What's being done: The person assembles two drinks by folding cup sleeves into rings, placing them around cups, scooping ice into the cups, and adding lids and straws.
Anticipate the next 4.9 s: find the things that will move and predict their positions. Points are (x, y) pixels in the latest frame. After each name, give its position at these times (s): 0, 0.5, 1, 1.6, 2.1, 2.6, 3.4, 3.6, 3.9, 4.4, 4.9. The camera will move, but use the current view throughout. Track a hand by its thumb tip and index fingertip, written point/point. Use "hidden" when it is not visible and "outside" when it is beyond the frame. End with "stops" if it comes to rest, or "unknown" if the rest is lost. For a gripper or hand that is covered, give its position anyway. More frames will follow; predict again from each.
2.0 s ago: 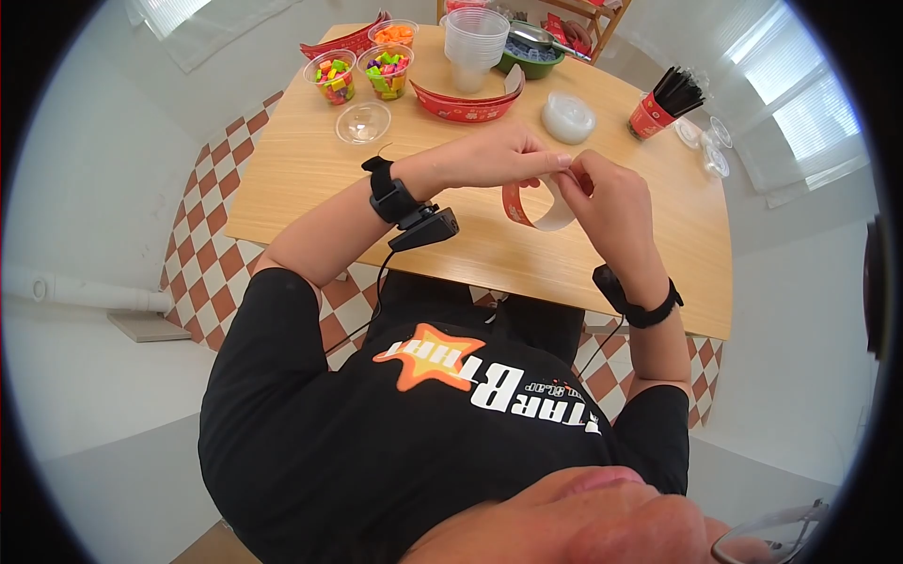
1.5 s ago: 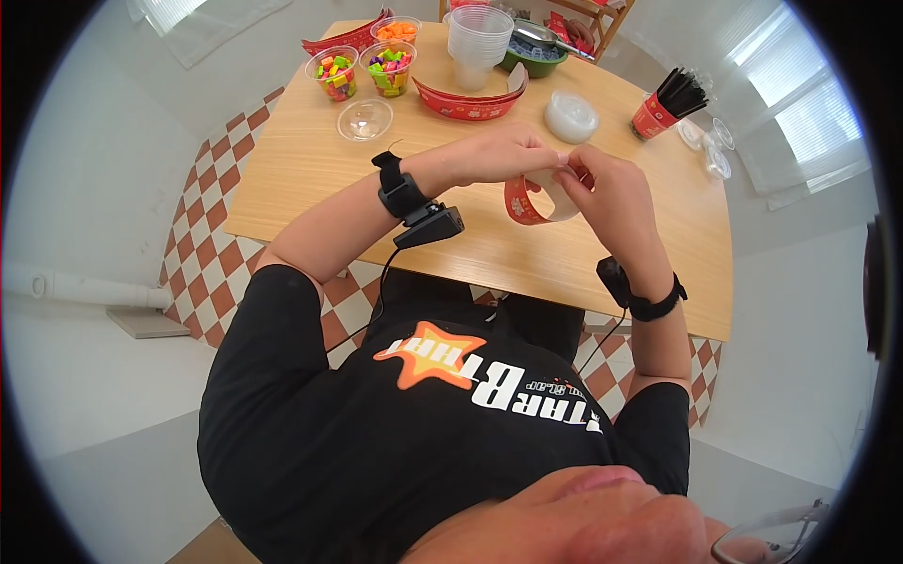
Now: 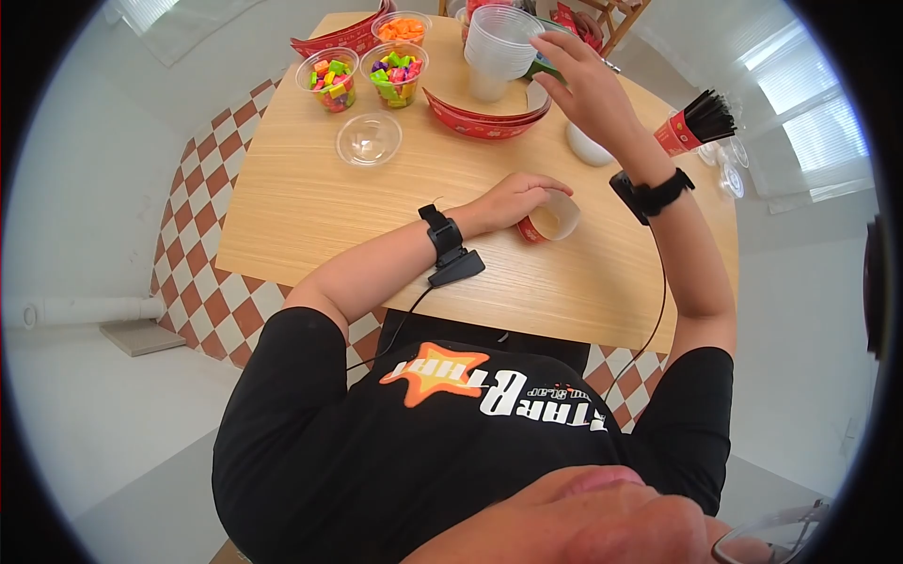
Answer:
red paper cup sleeve: (547, 220) (544, 214) (540, 213) (534, 215) (536, 255) (537, 276) (545, 356) (555, 348) (586, 318) (579, 313) (573, 306)
clear plastic cup: (504, 35) (497, 38) (575, 140) (553, 197) (549, 196) (600, 275) stops
left hand: (548, 195)/(570, 194) (548, 187)/(566, 190) (535, 153)/(562, 175) (529, 150)/(565, 180) (526, 146)/(559, 170) (512, 174)/(519, 177) (509, 347)/(492, 317) (532, 338)/(542, 271) (555, 361)/(604, 309) (555, 357)/(599, 312) (550, 314)/(606, 304)
right hand: (540, 72)/(535, 47) (523, 34)/(525, 33) (615, 167)/(624, 157) (572, 235)/(574, 224) (578, 238)/(601, 208) (574, 285)/(587, 244) (593, 329)/(586, 304) (607, 335)/(609, 302) (593, 357)/(636, 303) (576, 360)/(626, 335) (586, 336)/(618, 329)

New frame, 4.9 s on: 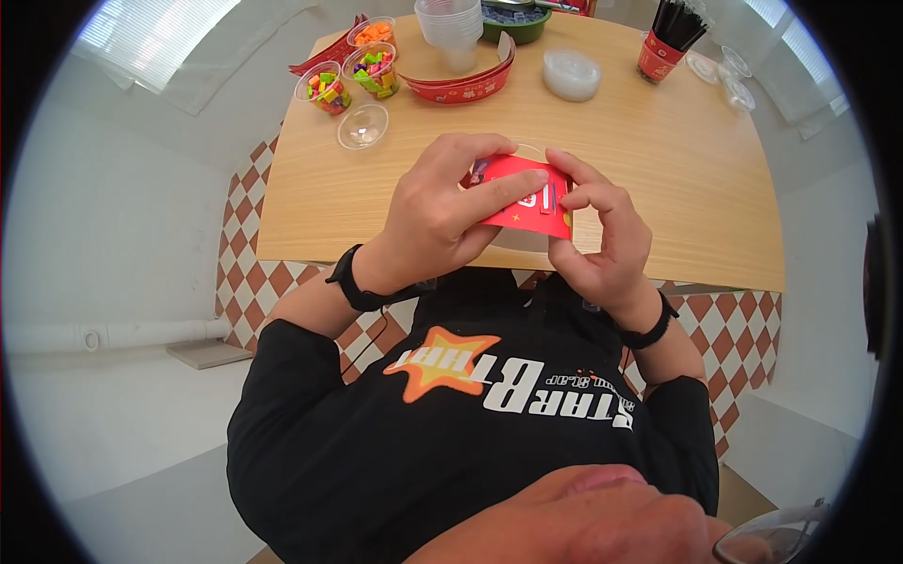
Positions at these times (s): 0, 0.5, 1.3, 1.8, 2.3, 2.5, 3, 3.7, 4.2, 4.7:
red paper cup sleeve: (528, 202) (526, 199) (525, 190) (521, 189) (524, 195) (527, 200) (509, 238) (508, 237) (446, 199) (509, 148)
clear plastic cup: (525, 149) (525, 149) (525, 149) (525, 149) (525, 149) (525, 149) (525, 149) (525, 149) (525, 149) (558, 86)
left hand: (499, 210)/(541, 178) (495, 207)/(535, 169) (503, 193)/(523, 168) (497, 186)/(530, 162) (497, 184)/(527, 167) (499, 182)/(526, 169) (494, 177)/(502, 164) (502, 179)/(512, 172) (436, 156)/(445, 158) (494, 118)/(501, 112)
right hand: (546, 227)/(568, 205) (548, 202)/(558, 180) (549, 195)/(557, 173) (546, 196)/(551, 175) (548, 201)/(563, 183) (547, 198)/(557, 184) (532, 189)/(533, 178) (521, 186)/(535, 181) (521, 190)/(537, 164) (589, 140)/(600, 124)

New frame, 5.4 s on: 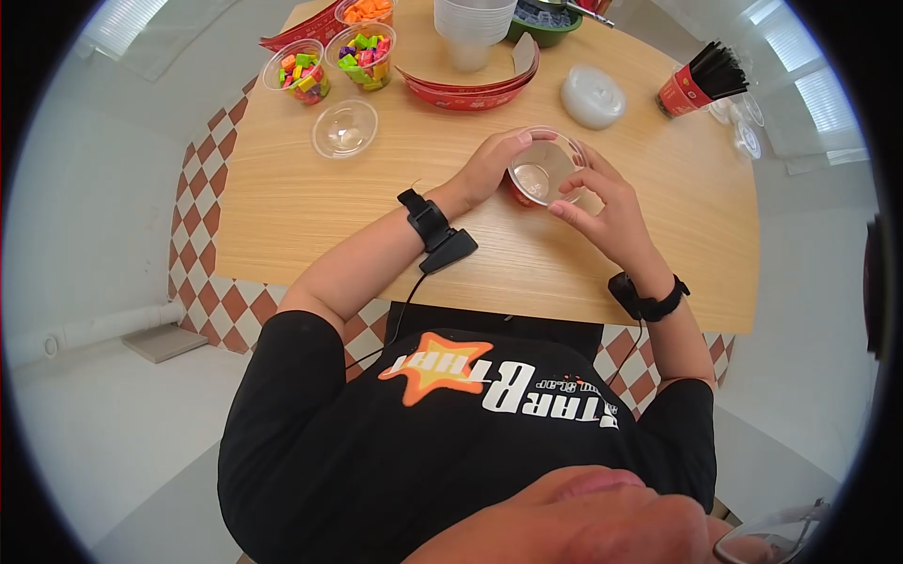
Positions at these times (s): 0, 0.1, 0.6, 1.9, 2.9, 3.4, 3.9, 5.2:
red paper cup sleeve: (525, 190) (525, 190) (515, 186) (518, 188) (516, 172) (515, 171) hidden hidden
right hand: (554, 208)/(570, 187) (573, 183)/(583, 153) (579, 8)/outside (585, 13)/(589, 7) (576, 8)/(579, 1) stops

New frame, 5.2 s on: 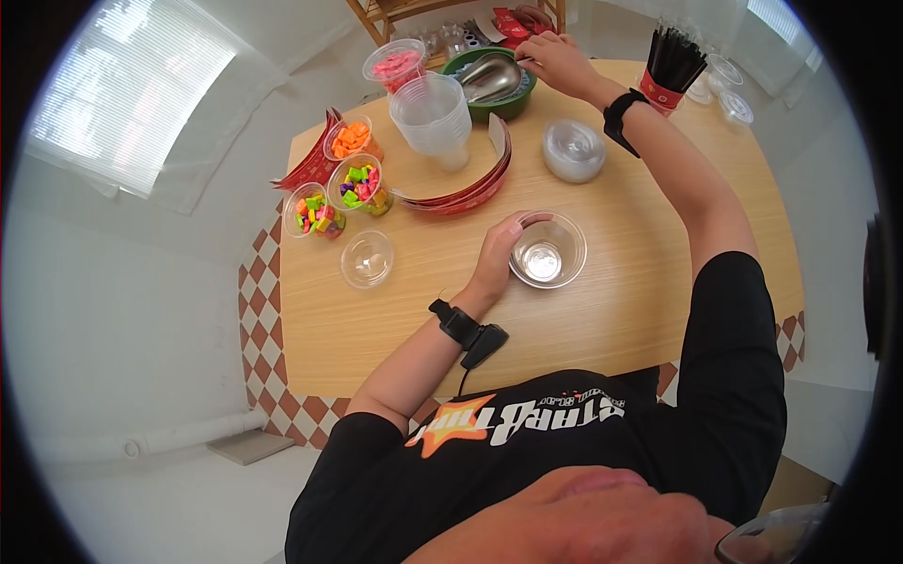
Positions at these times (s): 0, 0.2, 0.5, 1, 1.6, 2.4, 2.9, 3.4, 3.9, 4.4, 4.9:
metal ice scoop: (491, 78) (492, 76) (493, 77) (493, 75) (493, 77) (502, 54) (500, 55) (497, 67) stops
right hand: (520, 66)/(518, 58) (526, 68)/(526, 63) (523, 63)/(519, 55) (524, 66)/(523, 62) (526, 64)/(524, 56) (532, 48)/(534, 40) (526, 48)/(527, 39) (529, 66)/(530, 59) (504, 66)/(506, 48) (460, 96)/(452, 96) (460, 124)/(453, 134)

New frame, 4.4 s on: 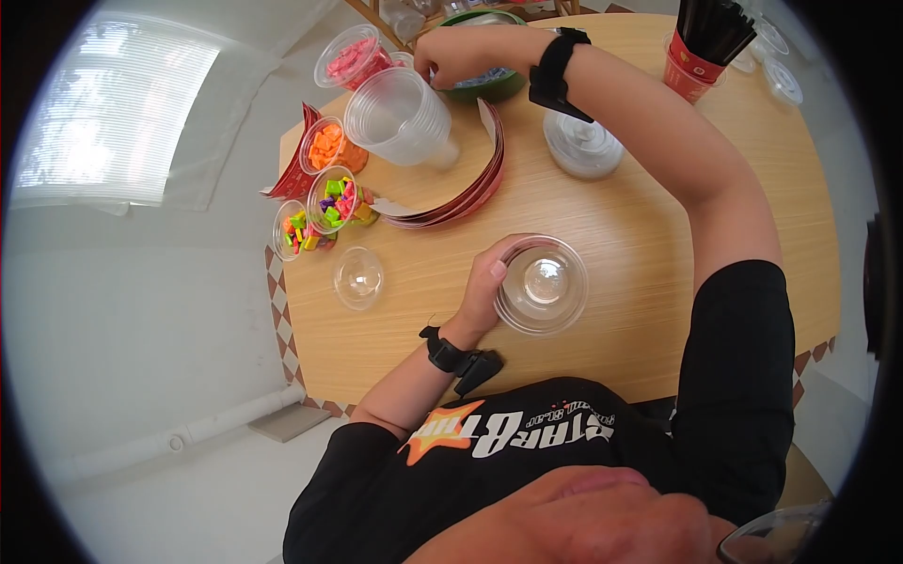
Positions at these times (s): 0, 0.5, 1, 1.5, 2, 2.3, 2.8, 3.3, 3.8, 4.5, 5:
red paper cup sleeve: (504, 289) (503, 294) (506, 301) (509, 308) (512, 311) (506, 313) (513, 311) (516, 312) stops
clear plastic cup: (542, 283) (539, 286) (539, 285) (546, 277) (547, 274) (550, 281) (555, 282) (557, 278) (560, 276) (561, 289) (561, 278)
clear flat plastic lid: (584, 138) (584, 138) (584, 138) (584, 138) (584, 138) (584, 138) (572, 131) (570, 142) (579, 135) (575, 251) (544, 291)
left hand: (501, 263)/(546, 244) (502, 263)/(547, 240) (502, 260)/(546, 241) (504, 258)/(544, 244) (503, 267)/(544, 243) (504, 279)/(542, 252) (509, 270)/(546, 251) (510, 268)/(548, 252) (510, 267)/(550, 251) (506, 254)/(548, 250) (491, 243)/(548, 245)
right hand: (435, 81)/(427, 82) (437, 119)/(431, 131) (457, 139)/(438, 137) (471, 126)/(456, 127) (542, 297)/(533, 284) (586, 179)/(576, 152) (587, 168)/(590, 160) (580, 162)/(589, 153) (602, 156)/(605, 144) (596, 231)/(578, 207) (550, 314)/(543, 250)

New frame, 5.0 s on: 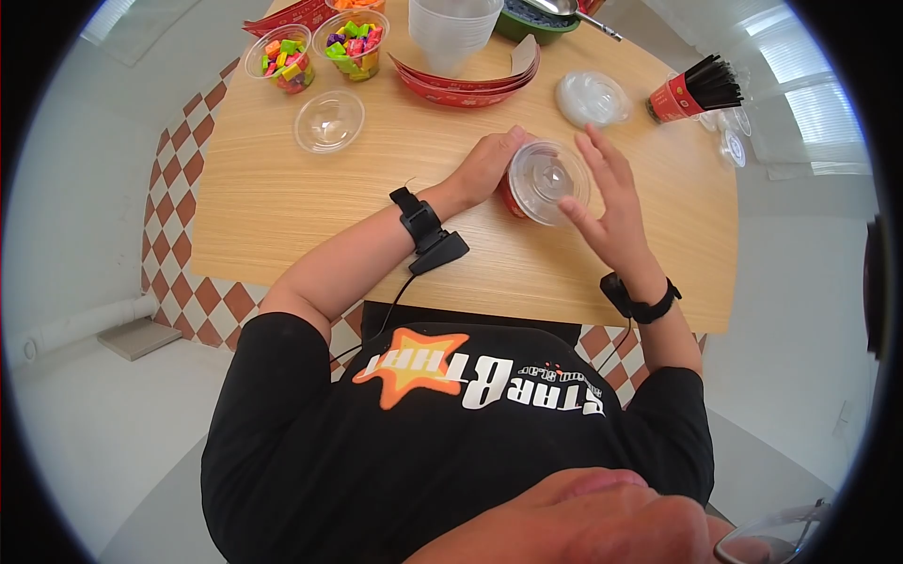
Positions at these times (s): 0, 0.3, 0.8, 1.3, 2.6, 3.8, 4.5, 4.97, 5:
red paper cup sleeve: (509, 200) (510, 200) (511, 201) (504, 188) (515, 200) hidden (719, 228) stops
clear plastic cup: (543, 188) (541, 186) (540, 188) (542, 185) (544, 185) (733, 230) stops
clear flat plastic lid: (549, 180) (545, 178) (544, 181) (549, 180) (551, 180) (742, 227) stops
black straw: hidden hidden hidden hidden (576, 177) (758, 222) stops
red paper cup sleeve: hidden hidden hidden hidden hidden hidden (457, 93) (555, 184) (555, 189)
left hand: (518, 124)/(553, 151) (527, 144)/(552, 154) (529, 148)/(550, 154) (533, 147)/(553, 159) (532, 143)/(554, 156) (533, 140)/(544, 159) (536, 157)/(537, 162) (485, 138)/(461, 93) (489, 146)/(467, 97)
right hand: (562, 194)/(580, 139) (535, 219)/(561, 150) (534, 230)/(556, 158) (661, 130)/(682, 104) (542, 211)/(583, 140) (681, 171)/(700, 156) (511, 110)/(517, 98) (574, 199)/(584, 193) (575, 204)/(584, 199)

